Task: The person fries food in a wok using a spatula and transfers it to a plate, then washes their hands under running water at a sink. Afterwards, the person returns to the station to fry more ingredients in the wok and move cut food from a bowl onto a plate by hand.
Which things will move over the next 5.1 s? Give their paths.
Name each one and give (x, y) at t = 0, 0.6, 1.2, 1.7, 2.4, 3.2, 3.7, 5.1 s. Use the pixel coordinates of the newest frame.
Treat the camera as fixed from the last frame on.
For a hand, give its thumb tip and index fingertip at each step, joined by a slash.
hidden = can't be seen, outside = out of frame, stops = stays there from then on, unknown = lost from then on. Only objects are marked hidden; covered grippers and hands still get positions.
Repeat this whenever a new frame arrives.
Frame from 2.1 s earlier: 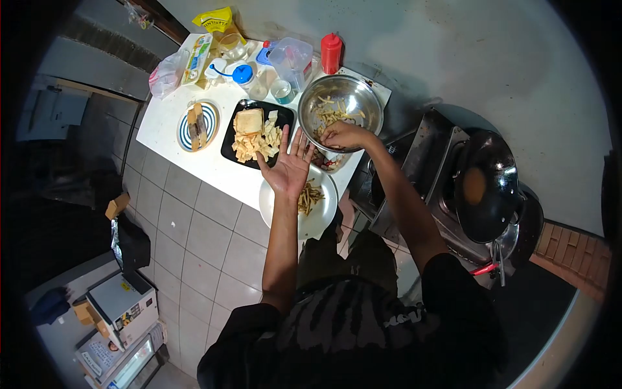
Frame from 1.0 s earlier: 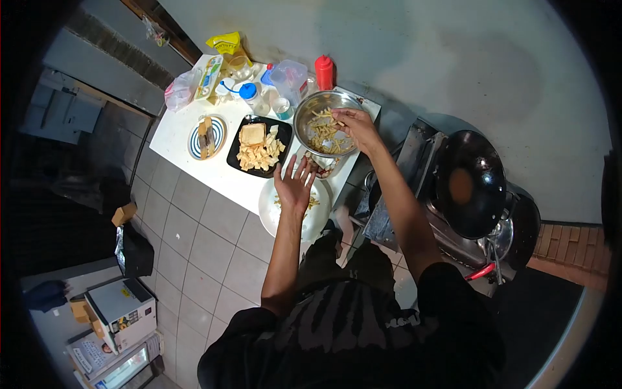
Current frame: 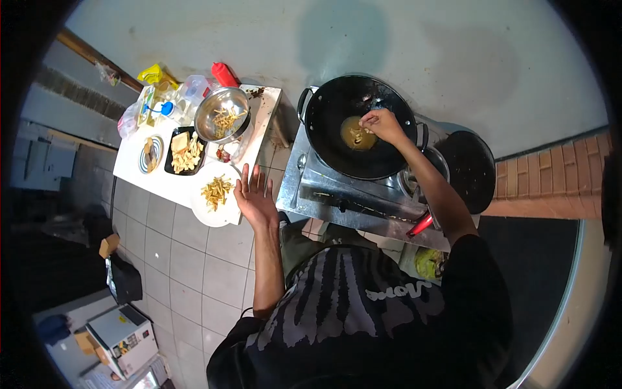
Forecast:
small pinch of potato strips: hidden hidden hidden hidden (227, 94) (363, 109) (377, 117) hidden
left hand: (235, 179)/(247, 163) (210, 172)/(222, 156) (167, 158)/(185, 145) (175, 165)/(192, 155) (176, 167)/(193, 160) (216, 150)/(235, 148) (198, 151)/(228, 144) (136, 285)/(137, 277)
right hand: (363, 120)/(362, 118) (375, 107)/(370, 100) (292, 89)/(294, 78) (231, 116)/(225, 108) (221, 93)/(224, 92) (370, 104)/(371, 103) (376, 116)/(378, 113) (157, 245)/(158, 244)

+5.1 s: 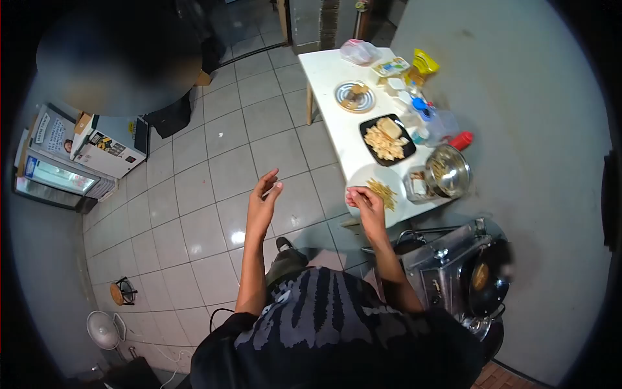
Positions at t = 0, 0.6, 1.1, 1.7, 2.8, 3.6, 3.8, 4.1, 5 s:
left hand: (279, 180)/(278, 170) (230, 85)/(237, 83) (226, 18)/(232, 18) outside outside outside outside outside outside
right hand: (354, 191)/(349, 189) (274, 97)/(272, 98) (265, 21)/(261, 23) (313, 25)/(312, 27) (412, 17)/(412, 19) (430, 5)/(427, 6) (421, 0)/(419, 1) outside outside

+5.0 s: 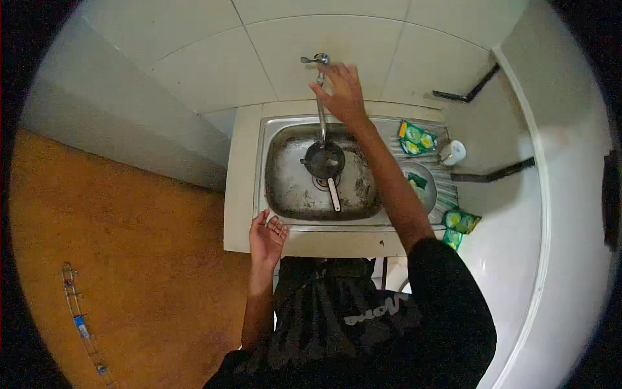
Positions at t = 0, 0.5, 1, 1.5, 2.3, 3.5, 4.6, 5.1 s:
chrome faucet lever handle: (309, 60) (327, 67) (338, 61) stops
left hand: (260, 211)/(268, 209) (277, 186)/(286, 186) (317, 148)/(313, 139) (321, 141)/(319, 134) (321, 151)/(324, 151) (318, 141)/(323, 140) (319, 143)/(325, 138) (316, 158)/(321, 167)
right hand: (314, 85)/(325, 68) (321, 81)/(327, 78) (332, 147)/(318, 148) (321, 149)/(314, 151) (332, 133)/(334, 128) (326, 153)/(318, 152) (323, 145)/(320, 145) (341, 150)/(333, 150)

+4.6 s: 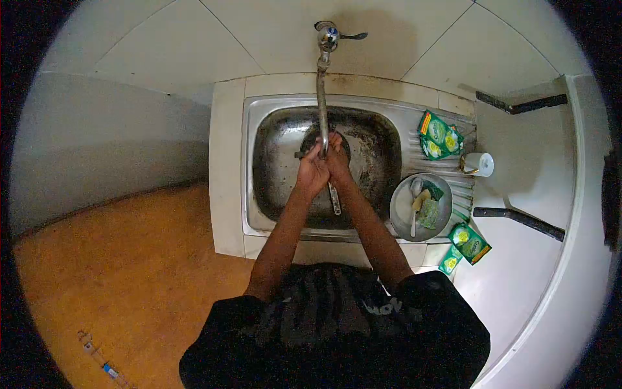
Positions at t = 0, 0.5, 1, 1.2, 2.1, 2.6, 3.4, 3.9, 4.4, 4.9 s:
worn yellow-green sponge: (426, 209) (426, 209) (426, 203) (421, 197) (389, 190) (365, 186) (421, 202) stops
left hand: (319, 141)/(327, 134) (315, 150)/(320, 161) (351, 190)/(355, 184) (366, 192)/(370, 188) (325, 166)/(338, 162) (357, 194)/(364, 184) (315, 143)/(324, 149) (321, 134)/(329, 131) (314, 136)/(323, 128) (323, 144)/(322, 127)
right hand: (324, 138)/(320, 136) (348, 154)/(336, 151) (421, 203)/(437, 188) (416, 198)/(428, 190) (332, 170)/(335, 168) (378, 173)/(364, 171) (328, 161)/(325, 155) (320, 133)/(319, 123) (337, 120)/(326, 116) (318, 140)/(302, 139)

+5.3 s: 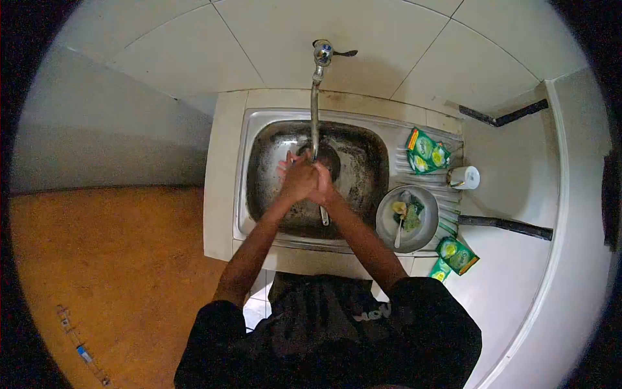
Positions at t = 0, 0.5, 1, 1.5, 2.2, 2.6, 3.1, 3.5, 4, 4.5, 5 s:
left hand: (313, 173)/(314, 160) (306, 143)/(305, 138) (316, 163)/(317, 161) (296, 147)/(302, 146) (315, 162)/(310, 164) (314, 154)/(308, 148) (306, 144)/(314, 150) (290, 144)/(312, 139) (320, 157)/(319, 154) (325, 153)/(315, 143) (324, 155)/(321, 142)
right hand: (315, 153)/(292, 152) (320, 157)/(298, 149) (309, 154)/(324, 131) (298, 176)/(301, 154) (303, 180)/(301, 159) (293, 175)/(293, 153) (299, 179)/(294, 164) (315, 146)/(308, 140) (329, 144)/(316, 148) (319, 140)/(307, 137) (327, 138)/(314, 135)

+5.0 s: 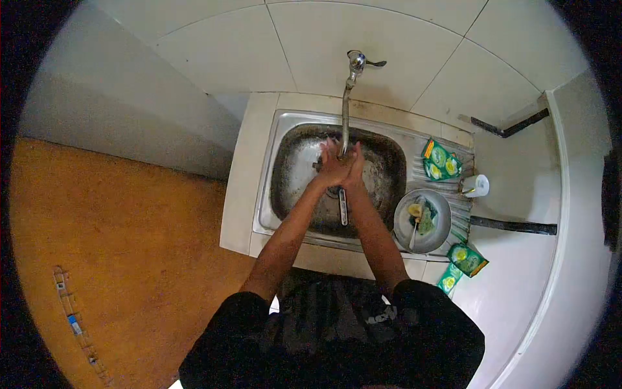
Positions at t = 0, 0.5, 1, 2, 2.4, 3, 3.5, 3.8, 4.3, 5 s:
chrome faucet lever handle: (376, 63) (372, 62) (358, 69) (360, 74) (357, 61) (357, 71) stops
left hand: (348, 157)/(345, 145) (308, 173)/(309, 169) (329, 165)/(332, 161) (333, 163)/(342, 160) (322, 164)/(329, 162) (327, 164)/(333, 161) (256, 255)/(252, 247) (233, 316)/(234, 309) (294, 228)/(293, 226) (362, 79)/(354, 69)
right hand: (352, 142)/(340, 138) (379, 58)/(379, 51) (342, 85)/(356, 65) (358, 138)/(354, 132) (350, 58)/(345, 46) (373, 138)/(365, 137) (359, 158)/(364, 152) (329, 136)/(338, 123) (362, 147)/(361, 138) (359, 88)/(359, 81)

